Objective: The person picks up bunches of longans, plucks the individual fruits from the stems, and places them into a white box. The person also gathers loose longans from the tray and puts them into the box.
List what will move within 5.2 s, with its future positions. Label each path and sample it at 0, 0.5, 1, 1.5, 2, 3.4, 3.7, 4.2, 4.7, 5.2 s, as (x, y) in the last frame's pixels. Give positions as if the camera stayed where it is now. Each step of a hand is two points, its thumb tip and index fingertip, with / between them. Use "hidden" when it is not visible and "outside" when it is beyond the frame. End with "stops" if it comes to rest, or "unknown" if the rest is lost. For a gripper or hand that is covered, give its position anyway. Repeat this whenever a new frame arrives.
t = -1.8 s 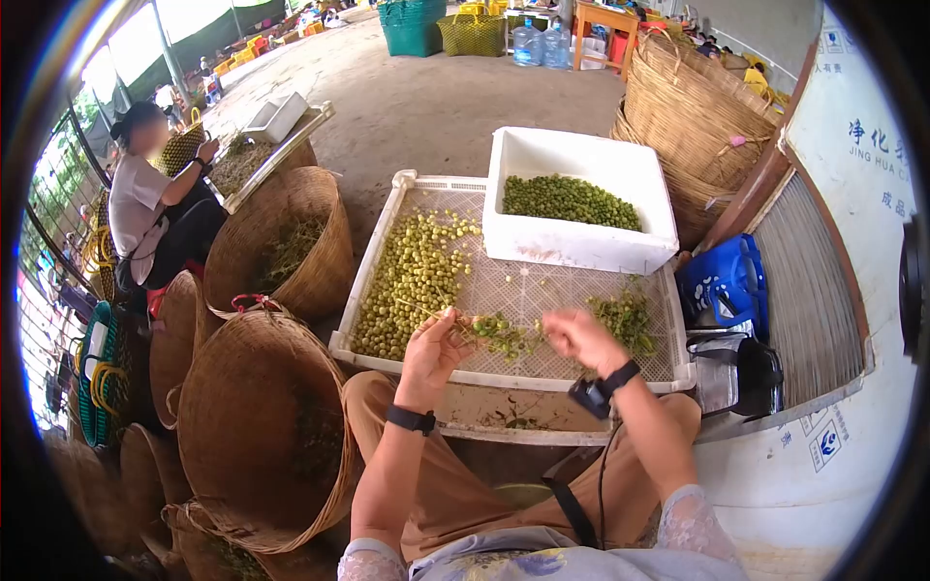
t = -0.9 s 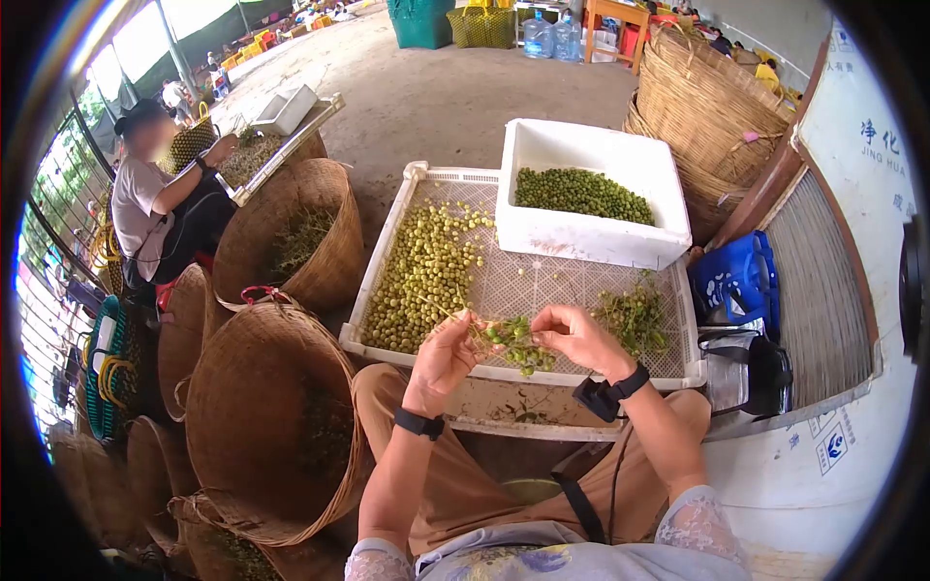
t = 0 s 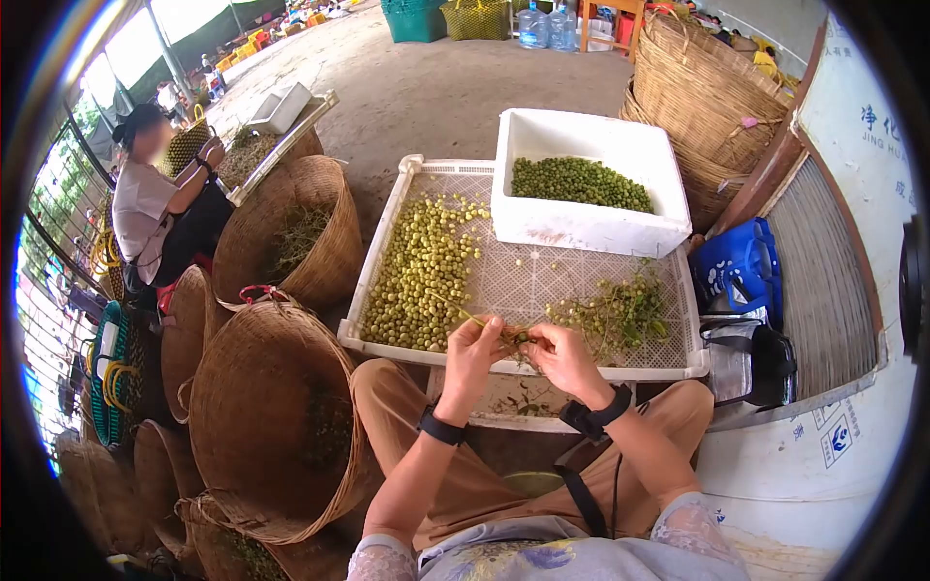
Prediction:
longan sprig with green fruits: (514, 340) (516, 343) (529, 354) (525, 356) (527, 348) (525, 360) (524, 361) (527, 369) stops
right hand: (525, 345)/(528, 343) (534, 335)/(532, 346) (542, 330)/(541, 336) (536, 342)/(539, 346) (544, 335)/(543, 335) (535, 348)/(534, 340) (530, 350)/(531, 344) (526, 359)/(525, 347) (539, 343)/(537, 345) (536, 338)/(533, 349)

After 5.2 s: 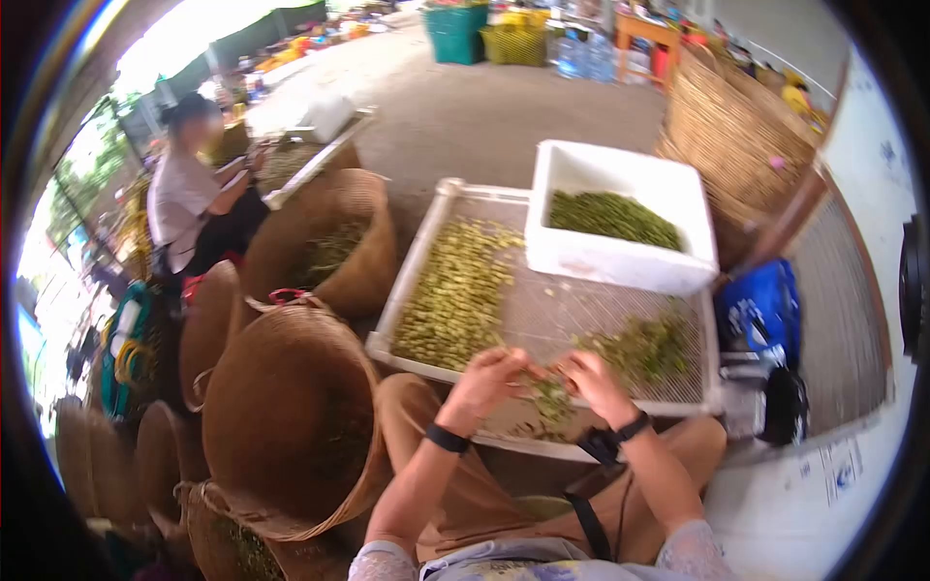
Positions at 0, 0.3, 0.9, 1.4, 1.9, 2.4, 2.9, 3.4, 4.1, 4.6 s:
left hand: (523, 357)/(530, 363) (516, 353)/(523, 361) (523, 357)/(530, 366) (529, 357)/(538, 366) (508, 352)/(512, 356) (543, 358)/(549, 362) (545, 360)/(552, 364) (535, 355)/(540, 363) (516, 352)/(524, 358) (517, 350)/(523, 358)
right hand: (562, 365)/(558, 376) (562, 371)/(560, 378) (561, 366)/(561, 374) (568, 360)/(571, 359) (583, 349)/(578, 356) (559, 353)/(556, 359) (554, 363)/(558, 362) (568, 351)/(569, 352) (560, 364)/(560, 372) (563, 366)/(563, 375)

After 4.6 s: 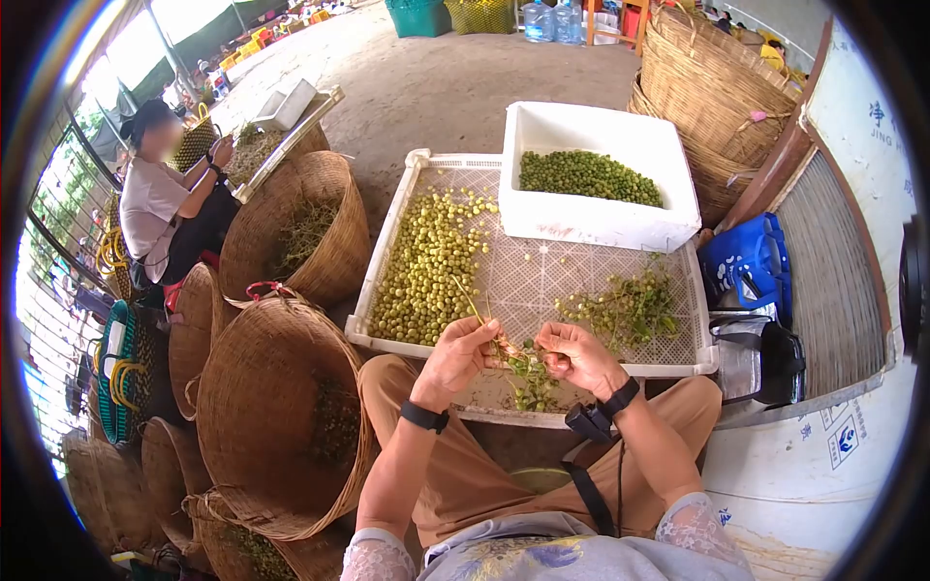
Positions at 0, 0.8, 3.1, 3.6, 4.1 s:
left hand: (495, 322)/(501, 330) (536, 329)/(540, 337) (524, 334)/(534, 335) unknown
right hand: (545, 335)/(545, 345) (540, 319)/(541, 328) (531, 342)/(529, 331) unknown

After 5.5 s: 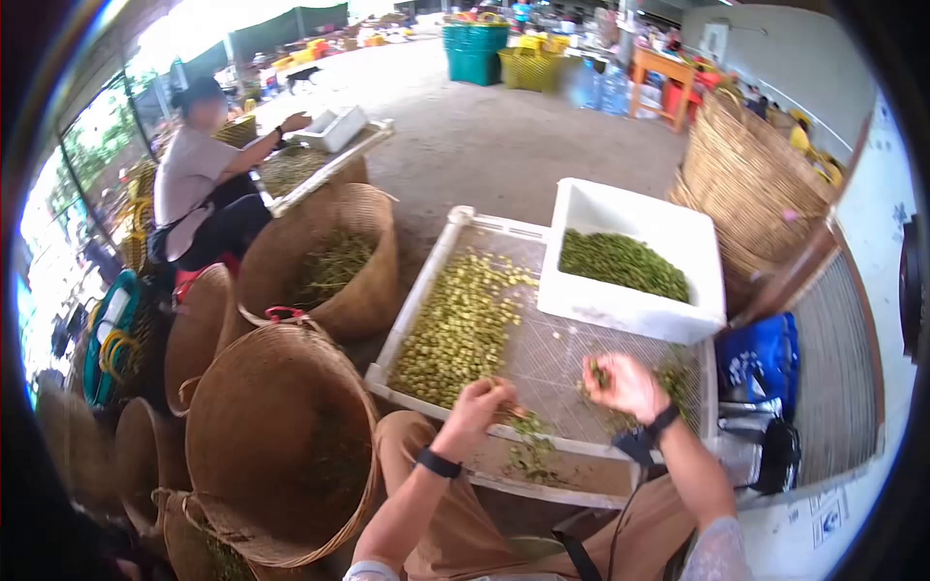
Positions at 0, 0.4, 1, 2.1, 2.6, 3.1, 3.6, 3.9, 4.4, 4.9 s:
longan sprig with green fruits: (527, 433) (523, 412) (536, 429) (537, 416) (531, 416) (523, 428) (535, 442) (531, 420) (532, 434) (531, 444)
left hand: (509, 386)/(513, 392) (492, 368)/(495, 371) (511, 384)/(514, 388) (514, 381)/(517, 386) (504, 378)/(508, 383) (509, 378)/(516, 385) (517, 384)/(525, 392) (506, 379)/(516, 384) (507, 381)/(517, 388) (513, 391)/(520, 397)
right hand: (601, 358)/(593, 362) (637, 279)/(635, 276) (558, 394)/(549, 396) (554, 396)/(552, 402) (545, 409)/(540, 411) (531, 416)/(526, 416) (561, 399)/(560, 404) (556, 409)/(554, 414) (537, 417)/(537, 417) (547, 418)/(547, 423)

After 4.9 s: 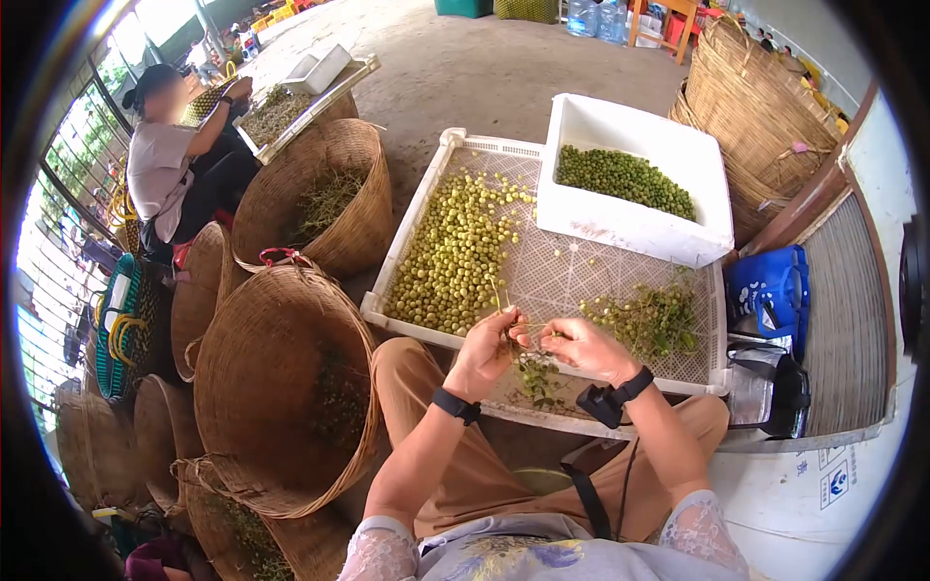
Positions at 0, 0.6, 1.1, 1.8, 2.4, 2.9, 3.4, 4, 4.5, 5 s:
longan sprig with green fruits: (530, 366) (514, 361) (498, 355) (509, 361) (511, 362) (516, 370) (514, 364) (501, 367) (504, 386) (453, 378)
left hand: (508, 308)/(516, 314) (490, 292)/(499, 297) (481, 290)/(487, 293) (487, 289)/(494, 294) (496, 292)/(503, 297) (499, 299)/(505, 304) (501, 295)/(508, 300) (484, 287)/(491, 292) (514, 328)/(515, 333) (434, 308)/(440, 313)
right hand: (546, 337)/(547, 343) (546, 341)/(544, 349) (575, 333)/(568, 341) (529, 346)/(516, 352) (528, 343)/(524, 350) (553, 349)/(549, 362) (531, 345)/(520, 349) (535, 373)/(539, 379) (549, 331)/(544, 339) (530, 388)/(535, 402)

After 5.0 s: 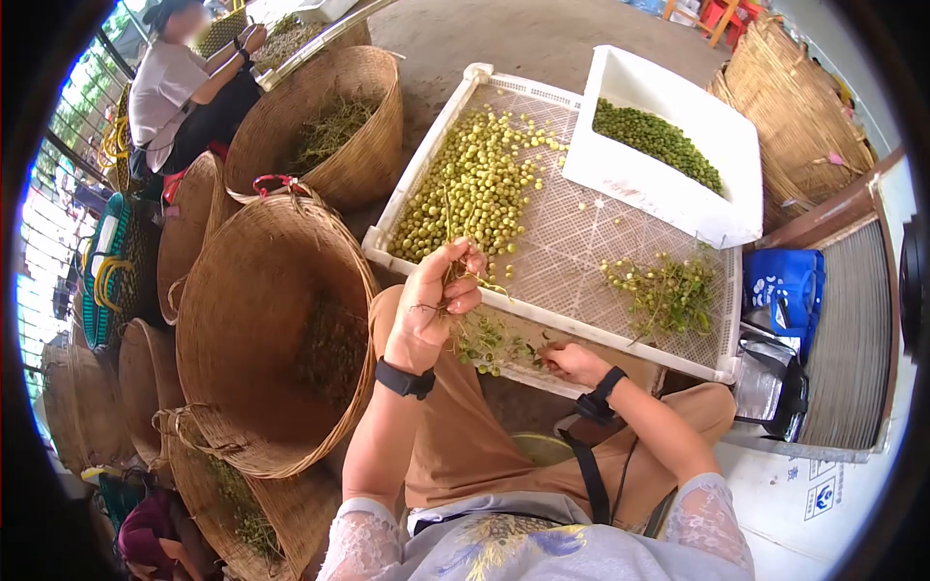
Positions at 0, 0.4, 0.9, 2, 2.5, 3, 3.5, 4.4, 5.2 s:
longan sprig with green fruits: (474, 333) (437, 302) (421, 293) (534, 357) (527, 355) (529, 352) (524, 301) (536, 360) (571, 396)
small dark twig scraps: (526, 352) (526, 352) (526, 352) hidden hidden hidden hidden hidden (599, 338)
left hand: (460, 247)/(465, 253) (408, 227)/(417, 233) (392, 221)/(402, 229) (538, 296)/(537, 304) (534, 291)/(533, 300) (534, 289)/(534, 297) (531, 295)/(531, 303) (534, 298)/(534, 306) (588, 328)/(589, 339)
right hand: (541, 348)/(545, 364) (531, 352)/(538, 340) (576, 364)/(581, 357) (560, 357)/(559, 353) (591, 358)/(589, 362) (550, 333)/(544, 330) (530, 342)/(529, 330) (552, 367)/(549, 353) (599, 341)/(607, 328)

